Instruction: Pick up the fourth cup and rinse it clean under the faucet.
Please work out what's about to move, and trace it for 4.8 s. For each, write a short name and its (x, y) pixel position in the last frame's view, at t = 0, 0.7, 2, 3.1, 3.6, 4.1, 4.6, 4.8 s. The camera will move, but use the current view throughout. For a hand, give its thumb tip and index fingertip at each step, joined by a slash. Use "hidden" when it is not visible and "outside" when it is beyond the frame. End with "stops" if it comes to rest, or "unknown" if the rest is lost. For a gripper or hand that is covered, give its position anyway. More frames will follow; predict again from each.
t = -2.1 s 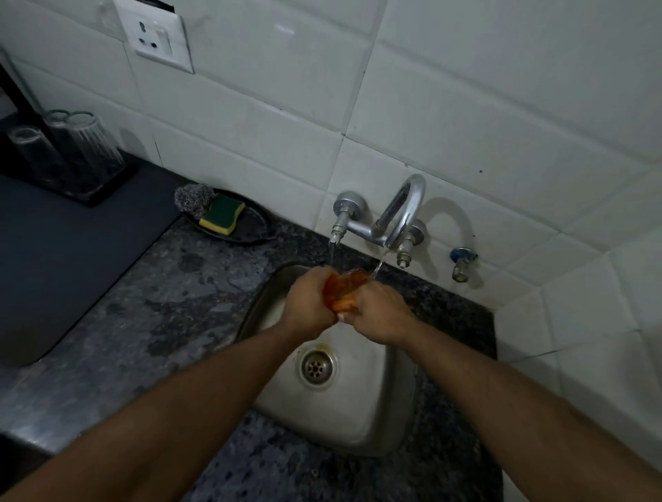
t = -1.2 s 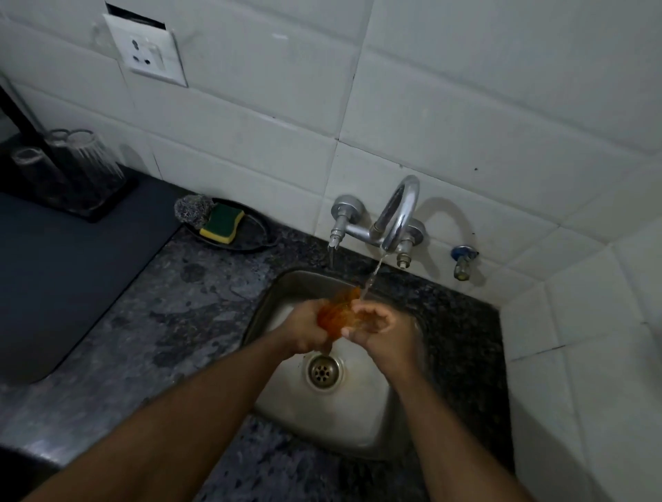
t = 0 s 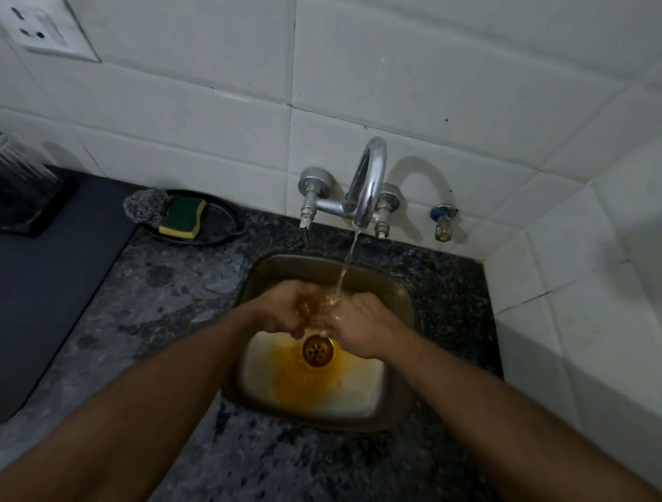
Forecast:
clear ribbed drinking glass: (319, 307) (331, 278) (325, 294) (328, 291) (327, 295) (334, 274) (333, 282) (335, 290)
left hand: (294, 337)/(318, 312) (333, 299)/(331, 276) (324, 326)/(329, 299) (321, 326)/(334, 296) (321, 329)/(331, 298) (340, 308)/(336, 276) (331, 323)/(333, 288) (329, 330)/(334, 292)
right hand: (320, 326)/(316, 315) (327, 303)/(330, 308) (337, 311)/(330, 310) (339, 303)/(329, 298) (345, 306)/(338, 304) (339, 296)/(321, 292) (327, 302)/(343, 256) (321, 316)/(338, 273)

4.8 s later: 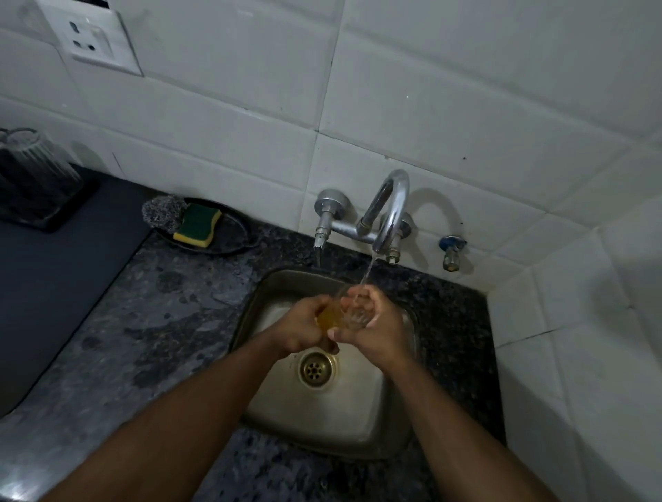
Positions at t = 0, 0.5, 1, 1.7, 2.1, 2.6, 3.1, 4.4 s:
clear ribbed drinking glass: (344, 311) (338, 334) (355, 336) (331, 313) (335, 307) (337, 312) (332, 313) (331, 317)
left hand: (336, 351)/(343, 313) (336, 291)/(353, 297) (332, 304)/(348, 309) (325, 300)/(334, 311) (329, 248)/(316, 244) (327, 254)/(319, 263) (350, 294)/(354, 308) (346, 291)/(347, 302)
right hand: (330, 336)/(349, 295) (327, 343)/(343, 305) (341, 318)/(333, 319) (330, 294)/(318, 299) (329, 290)/(326, 304) (331, 298)/(328, 308) (333, 298)/(330, 294) (344, 306)/(334, 308)

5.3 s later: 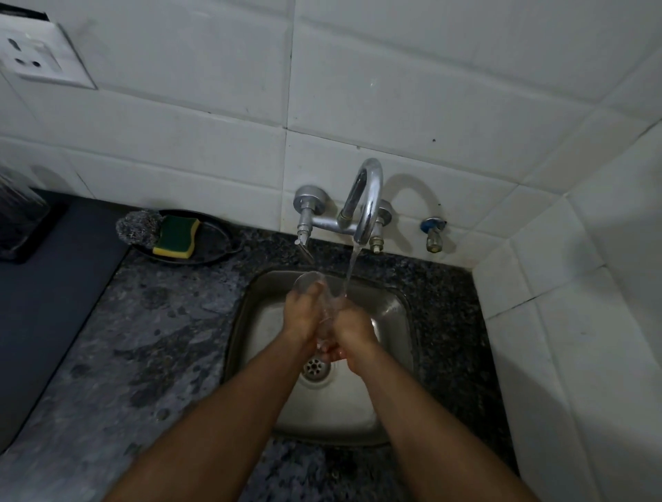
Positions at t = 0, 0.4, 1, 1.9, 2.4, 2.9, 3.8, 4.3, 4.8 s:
clear ribbed drinking glass: (319, 305) (315, 305) (334, 306) (313, 300) (320, 311) (331, 317) (327, 307) (338, 307) (323, 293)
left hand: (322, 286)/(325, 293) (327, 263)/(325, 287) (310, 291)/(331, 304) (322, 277)/(320, 284) (337, 291)/(330, 295) (336, 274)/(329, 291) (321, 282)/(341, 296) (343, 325)/(348, 290) (315, 283)/(333, 292)
right hand: (330, 296)/(316, 315) (323, 290)/(311, 300) (352, 273)/(320, 304) (335, 289)/(322, 301) (344, 295)/(335, 308) (344, 294)/(334, 313) (328, 299)/(330, 287) (314, 334)/(325, 304) (308, 306)/(331, 278)

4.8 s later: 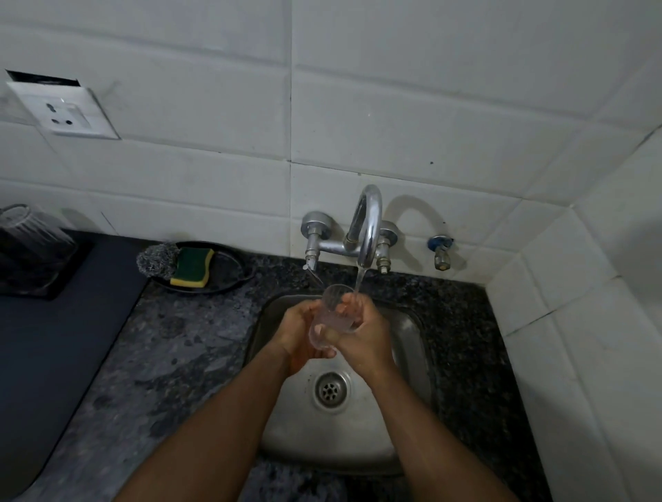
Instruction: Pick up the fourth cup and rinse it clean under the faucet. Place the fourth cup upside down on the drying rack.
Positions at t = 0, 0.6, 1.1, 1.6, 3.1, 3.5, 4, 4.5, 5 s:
clear ribbed drinking glass: (332, 316) (336, 314) (332, 322) (342, 357) (311, 339) (294, 334) (295, 329) (297, 340) (263, 342)
chrome faucet lever handle: (314, 275) (315, 263) (312, 260) (309, 277) stops
left hand: (324, 306)/(343, 315) (322, 273)/(306, 261) (306, 276)/(295, 250) (336, 301)/(348, 321) (260, 359)/(264, 332) (255, 358)/(260, 320) (256, 365)/(258, 319) (257, 365)/(258, 321) (223, 363)/(227, 361)
right hand: (318, 330)/(339, 301) (322, 329)/(343, 301) (321, 339)/(342, 311) (326, 359)/(334, 335) (301, 348)/(316, 318) (286, 342)/(302, 314) (286, 336)/(302, 306) (289, 347)/(303, 318) (254, 353)/(269, 320)

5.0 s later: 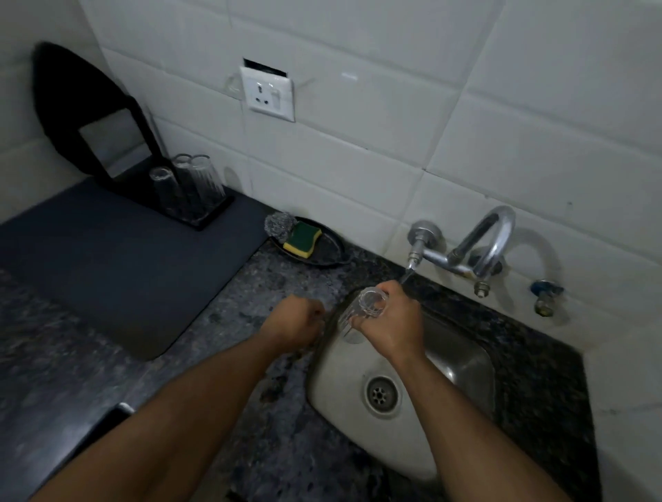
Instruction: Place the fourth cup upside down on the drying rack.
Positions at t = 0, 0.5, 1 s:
clear ribbed drinking glass: (362, 314) (219, 246) (178, 191)
left hand: (319, 321)/(318, 322) (194, 265)/(191, 260) (174, 259)/(160, 218)
right hand: (352, 320)/(373, 297) (205, 256)/(226, 233) (172, 199)/(184, 176)

